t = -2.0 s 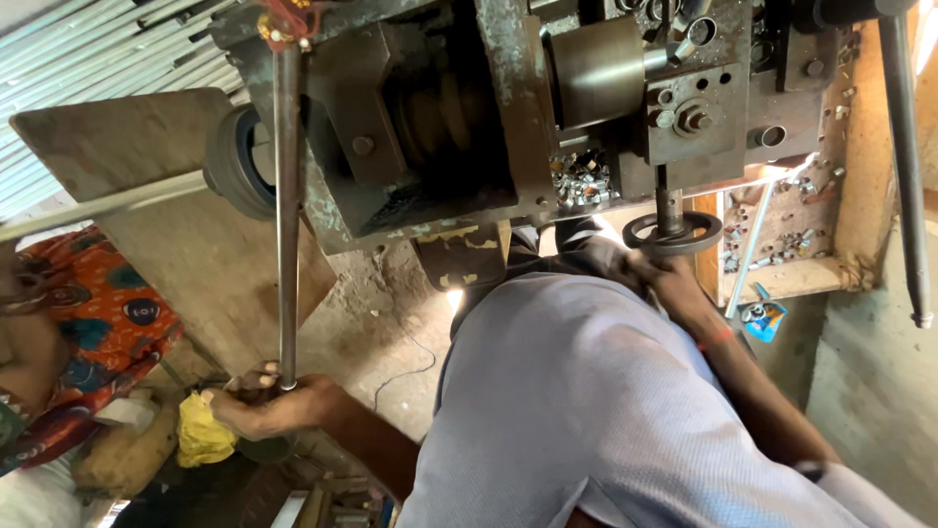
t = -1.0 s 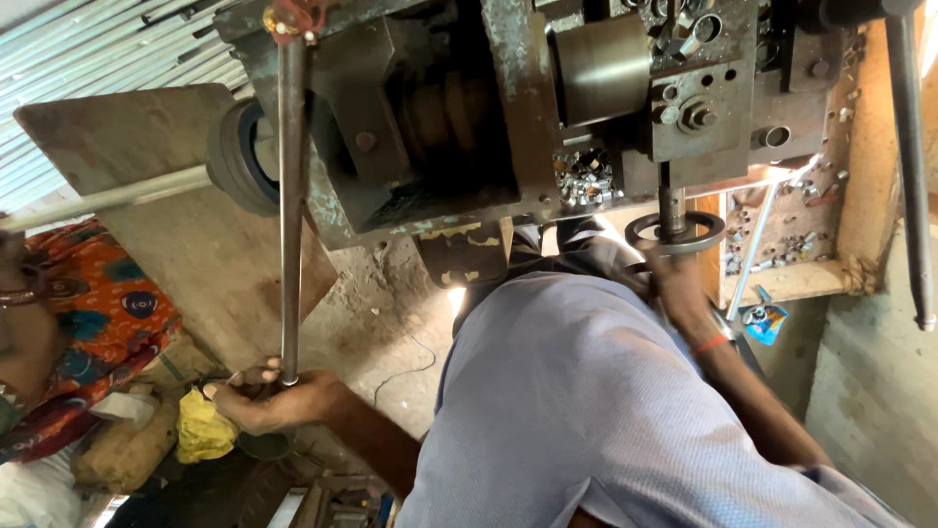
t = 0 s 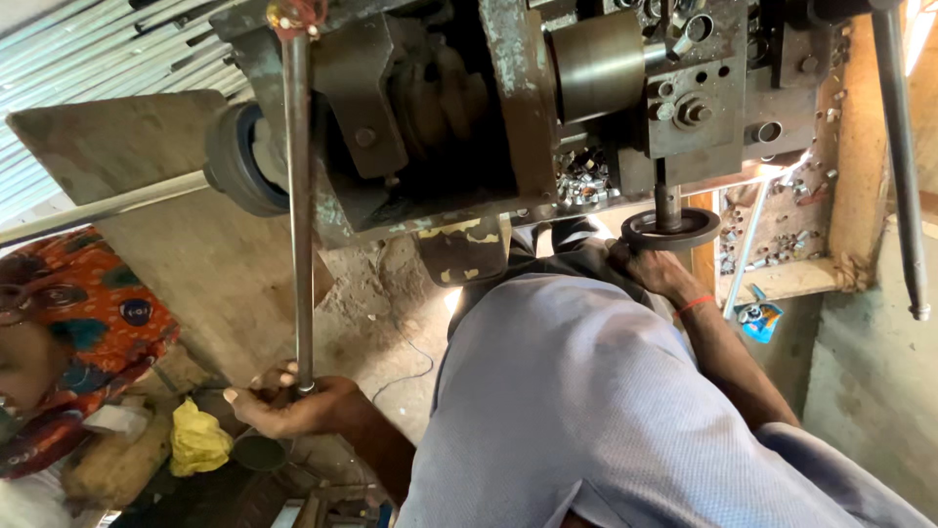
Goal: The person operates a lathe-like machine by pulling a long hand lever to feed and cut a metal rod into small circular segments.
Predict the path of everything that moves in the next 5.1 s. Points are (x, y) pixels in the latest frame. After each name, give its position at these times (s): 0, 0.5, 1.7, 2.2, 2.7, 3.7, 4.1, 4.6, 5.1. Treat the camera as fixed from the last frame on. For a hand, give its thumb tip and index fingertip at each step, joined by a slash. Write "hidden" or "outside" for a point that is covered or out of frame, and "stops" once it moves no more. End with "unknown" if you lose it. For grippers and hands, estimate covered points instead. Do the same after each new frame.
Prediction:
long steel lever with red thread: (300, 210) (282, 212) (282, 212) (281, 207) (292, 211) (285, 210) stops
left hand: (276, 369)/(237, 393) (257, 367)/(213, 399) (205, 399)/(237, 390) (227, 393)/(212, 396) (281, 363)/(237, 395) (242, 379)/(211, 377) (222, 396)/(231, 369) (248, 371)/(213, 380) (249, 364)/(205, 389)
right hand: (621, 251)/(621, 247) (673, 250)/(663, 238) (756, 203)/(715, 243) (635, 237)/(628, 232) (664, 227)/(652, 220) (681, 227)/(660, 250) (748, 205)/(715, 251) (744, 212)/(699, 254) (680, 256)/(668, 245)

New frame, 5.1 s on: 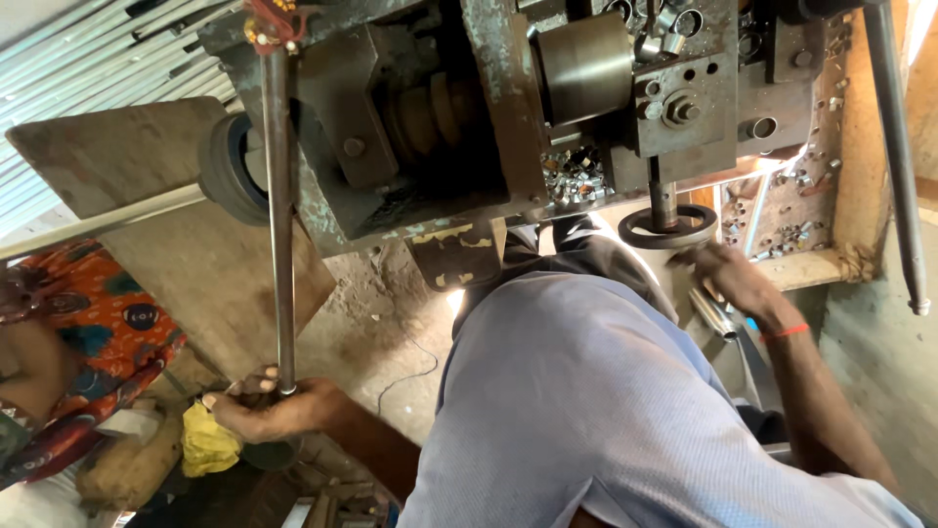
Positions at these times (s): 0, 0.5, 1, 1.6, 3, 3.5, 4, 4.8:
long steel lever with red thread: (280, 220) (302, 216) (287, 218) (286, 221) (280, 220) (302, 215) (287, 216) (285, 219)
left hand: (252, 371)/(208, 398) (246, 404)/(265, 384) (249, 386)/(224, 391) (249, 374)/(210, 399) (257, 378)/(216, 403) (266, 382)/(225, 400) (208, 398)/(233, 386) (238, 389)/(205, 387)
right hand: (683, 253)/(670, 242) (644, 239)/(633, 229) (656, 260)/(648, 256) (732, 214)/(692, 221) (689, 251)/(667, 255) (643, 243)/(646, 242) (642, 244)/(636, 236) (746, 196)/(718, 238)

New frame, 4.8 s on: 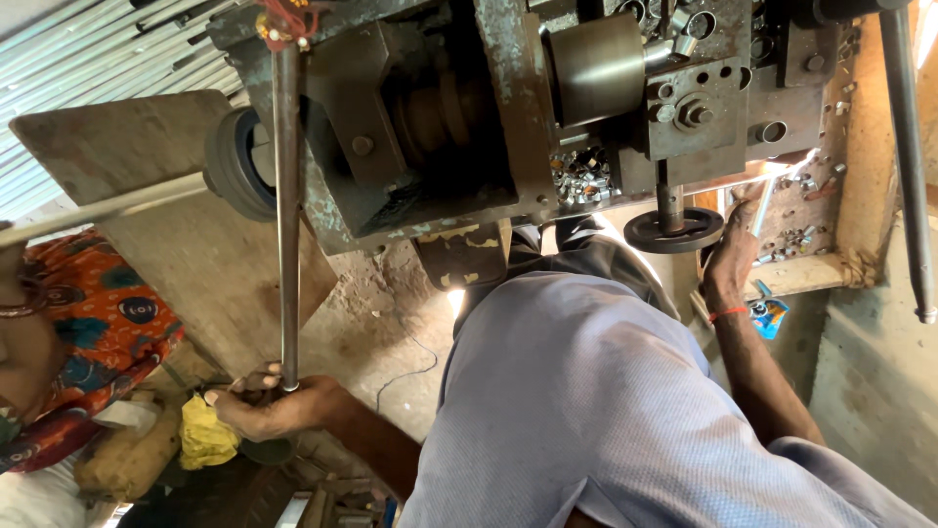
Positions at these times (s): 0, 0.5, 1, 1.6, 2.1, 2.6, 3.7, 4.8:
long steel lever with red thread: (287, 217) (288, 209) (294, 216) (304, 217) (304, 222) (307, 227) (311, 216) (326, 243)
black handwheel: (674, 230) (676, 228) (670, 227) (675, 226) (675, 223) (670, 225) (654, 182) (658, 105)
left hand: (238, 388)/(205, 386) (260, 376)/(220, 384) (285, 370)/(245, 402) (268, 394)/(245, 382) (296, 381)/(264, 394) (309, 387)/(279, 405) (308, 351)/(338, 346) (364, 271)/(310, 234)
right hand: (751, 201)/(722, 243) (644, 240)/(633, 231) (673, 229)/(653, 221) (657, 232)/(649, 224) (702, 235)/(694, 233) (652, 239)/(640, 229) (629, 214)/(626, 205) (648, 269)/(658, 269)

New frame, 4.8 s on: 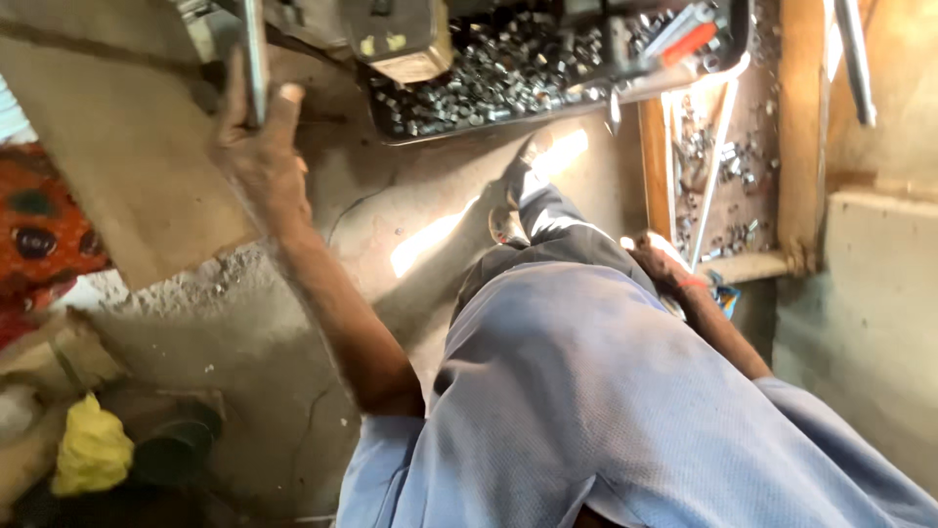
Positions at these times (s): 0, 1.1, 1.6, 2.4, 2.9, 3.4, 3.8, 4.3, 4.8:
long steel lever with red thread: (255, 59) hidden hidden (75, 17) (42, 80) (72, 100) (85, 136) (83, 151) (74, 157)
black handwheel: (616, 76) (616, 76) (616, 76) (616, 76) (616, 76) (553, 210) (535, 209) (542, 225) (544, 235)
left hand: (293, 97)/(241, 54) (323, 93)/(307, 85) unknown
right hand: (621, 242)/(633, 247) (884, 55)/outside (888, 95)/outside (613, 192)/(648, 176) (513, 220)/(540, 193) (508, 222)/(513, 221) (502, 221)/(506, 217) (504, 227)/(507, 222) (487, 220)/(501, 227)

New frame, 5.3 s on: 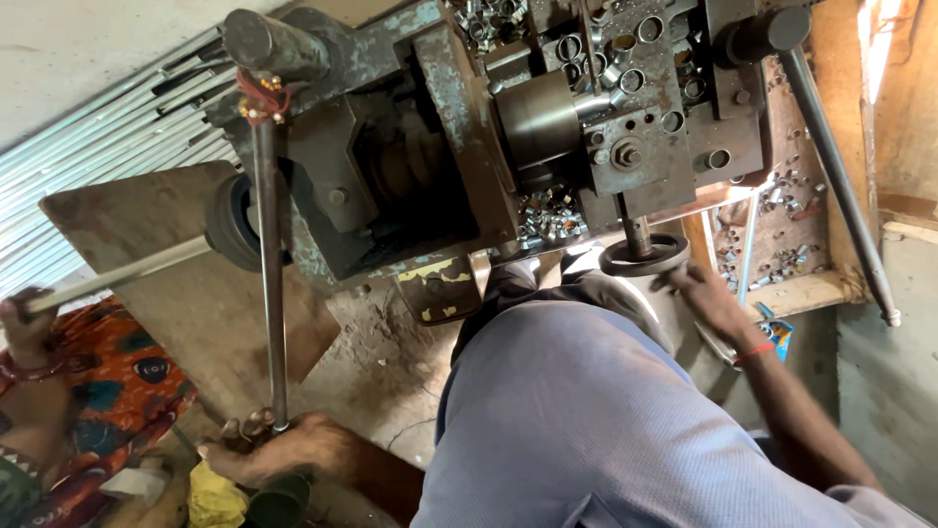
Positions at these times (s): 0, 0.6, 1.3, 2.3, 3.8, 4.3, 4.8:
long steel lever with red thread: (271, 271) (279, 269) (276, 277) (275, 274) (292, 274) stops
left hand: (203, 454)/(224, 438) (209, 447)/(227, 433) (208, 452)/(228, 438) (211, 452)/(222, 434) (238, 468)/(245, 431) (250, 471)/(257, 434) (250, 470)/(259, 433)
right hand: (665, 273)/(653, 277) (686, 268)/(681, 273) (692, 247)/(654, 263) (725, 229)/(687, 269) (644, 264)/(641, 259) (629, 262)/(622, 255) (627, 265)/(621, 256)

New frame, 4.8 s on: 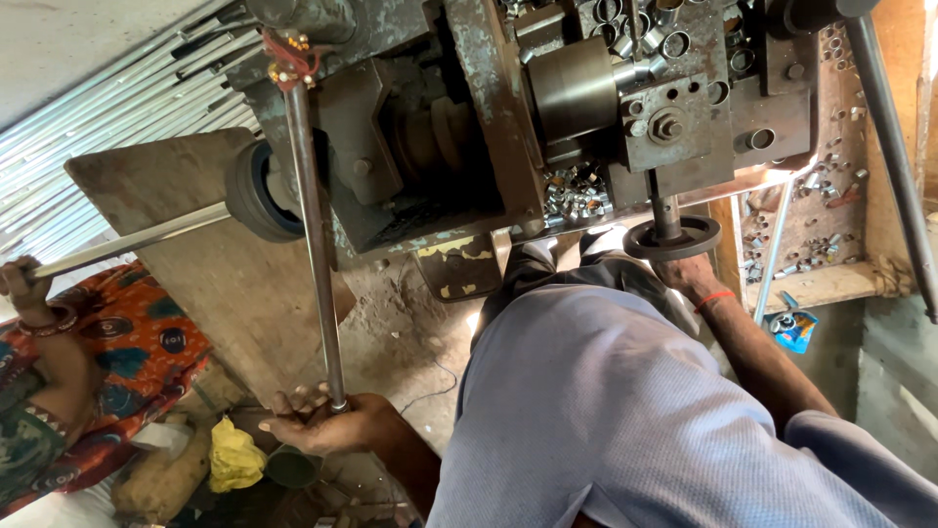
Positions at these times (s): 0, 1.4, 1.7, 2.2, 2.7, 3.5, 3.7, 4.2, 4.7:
left hand: (267, 434)/(276, 398) (226, 437)/(244, 401) (221, 439)/(247, 403) (224, 438)/(250, 402) (223, 440)/(250, 401) (224, 435)/(250, 401) (226, 433)/(249, 400) (233, 432)/(259, 407) (273, 435)/(299, 399)
right hand: (650, 251)/(644, 242) (660, 253)/(650, 250) (711, 243)/(684, 271) (753, 224)/(714, 268) (758, 218)/(716, 263) (726, 235)/(687, 247) (632, 249)/(633, 258) (659, 260)/(656, 259) (667, 249)/(663, 239)

